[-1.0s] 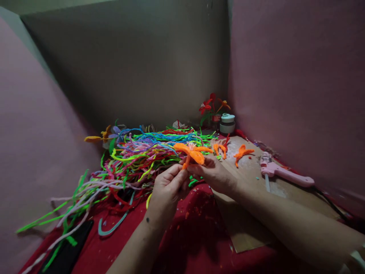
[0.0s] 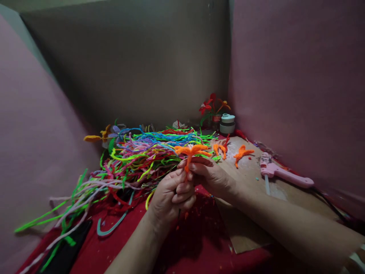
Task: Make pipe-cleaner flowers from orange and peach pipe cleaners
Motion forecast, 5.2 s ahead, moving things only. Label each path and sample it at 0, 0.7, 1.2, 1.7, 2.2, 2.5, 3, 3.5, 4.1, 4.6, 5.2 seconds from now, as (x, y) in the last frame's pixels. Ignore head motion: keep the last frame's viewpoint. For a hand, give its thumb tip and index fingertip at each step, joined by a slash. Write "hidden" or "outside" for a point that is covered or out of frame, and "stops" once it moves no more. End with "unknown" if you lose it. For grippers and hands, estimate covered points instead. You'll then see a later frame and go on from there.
right hand: (190, 166)/(185, 167) (188, 166)/(183, 166) (188, 168)/(184, 170) (187, 172)/(180, 173) (189, 166)/(186, 174) (190, 165)/(184, 167) (185, 169)/(180, 168) (188, 167)/(183, 168) (187, 169)/(186, 176) (187, 171)/(181, 175) (188, 168)/(182, 171)

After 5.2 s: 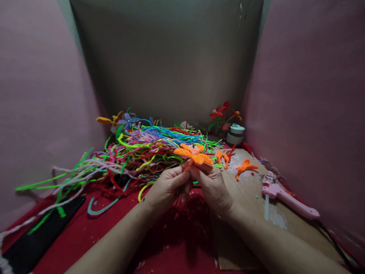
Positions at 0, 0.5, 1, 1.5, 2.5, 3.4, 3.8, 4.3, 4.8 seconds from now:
left hand: (191, 171)/(192, 180) (193, 176)/(193, 178) (190, 172)/(195, 174) (189, 167)/(188, 177) (185, 165)/(190, 180) (190, 170)/(192, 176) (190, 174)/(188, 182) (186, 177)/(186, 183) (189, 173)/(189, 181)
right hand: (189, 168)/(182, 169) (192, 164)/(188, 165) (189, 167)/(187, 164) (189, 166)/(184, 169) (193, 162)/(186, 165) (191, 164)/(186, 165) (191, 165)/(183, 165) (189, 169)/(186, 170) (191, 166)/(187, 167)

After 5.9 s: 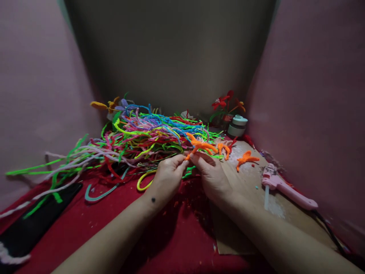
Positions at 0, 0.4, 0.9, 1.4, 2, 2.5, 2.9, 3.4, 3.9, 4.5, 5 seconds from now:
left hand: (190, 162)/(192, 169) (191, 158)/(189, 167) (187, 162)/(189, 168) (189, 165)/(191, 166) (188, 160)/(189, 169) (191, 154)/(190, 166) (190, 156)/(191, 169) (188, 164)/(187, 172) (186, 161)/(184, 173) (190, 157)/(186, 170) (191, 160)/(185, 176)
right hand: (191, 156)/(187, 157) (190, 156)/(187, 161) (191, 156)/(184, 155) (191, 157)/(189, 155) (190, 155)/(187, 154) (193, 154)/(185, 152) (192, 155)/(188, 156) (191, 156)/(190, 154) (190, 156)/(185, 156) (190, 155)/(182, 153) (189, 157)/(177, 159)

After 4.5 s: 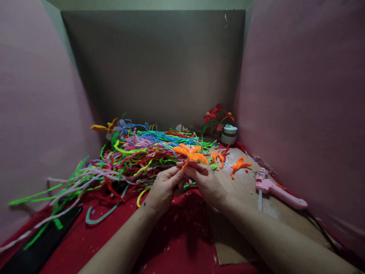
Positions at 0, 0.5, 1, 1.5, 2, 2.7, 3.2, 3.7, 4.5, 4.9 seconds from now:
orange pipe-cleaner flower with wire stem: (189, 156) (188, 158) (186, 163) (183, 173) (182, 175) (194, 156) (194, 157) (191, 155) (193, 156) (190, 154)
left hand: (185, 170)/(182, 182) (186, 172)/(182, 188) (167, 163)/(165, 148) (177, 172)/(182, 172) (181, 176)/(183, 163) (185, 175)/(186, 169) (186, 172)/(190, 176) (187, 169)/(185, 178) (182, 177)/(187, 179) (187, 169)/(186, 178)
right hand: (184, 169)/(178, 167) (184, 170)/(173, 173) (183, 182)/(174, 190) (184, 194)/(182, 206) (181, 194)/(179, 206) (186, 166)/(181, 163) (185, 166)/(180, 164) (186, 167)/(178, 165) stops

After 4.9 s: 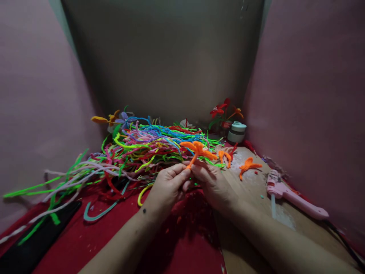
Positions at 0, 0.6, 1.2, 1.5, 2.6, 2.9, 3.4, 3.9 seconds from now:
left hand: (194, 168)/(192, 178) (192, 176)/(192, 180) (192, 169)/(187, 182) (192, 168)/(189, 180) (191, 176)/(189, 174) (189, 175)/(189, 177) (186, 173)/(191, 176) (187, 173)/(185, 184)
right hand: (192, 166)/(183, 166) (194, 168)/(189, 167) (191, 168)/(183, 165) (191, 168)/(184, 164) (195, 168)/(192, 164) (194, 169)/(191, 166) (191, 169)/(189, 166) (191, 169)/(185, 166)

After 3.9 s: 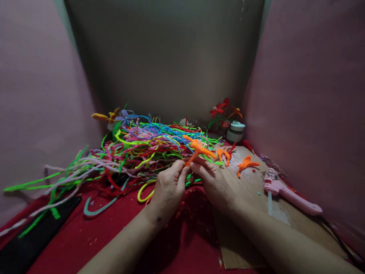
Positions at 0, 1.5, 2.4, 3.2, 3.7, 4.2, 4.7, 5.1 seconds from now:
left hand: (186, 169)/(185, 180) (191, 167)/(193, 177) (185, 171)/(186, 175) (188, 170)/(190, 172) (183, 170)/(183, 173) (182, 177)/(184, 178) (179, 178)/(183, 178) (180, 177)/(183, 174)

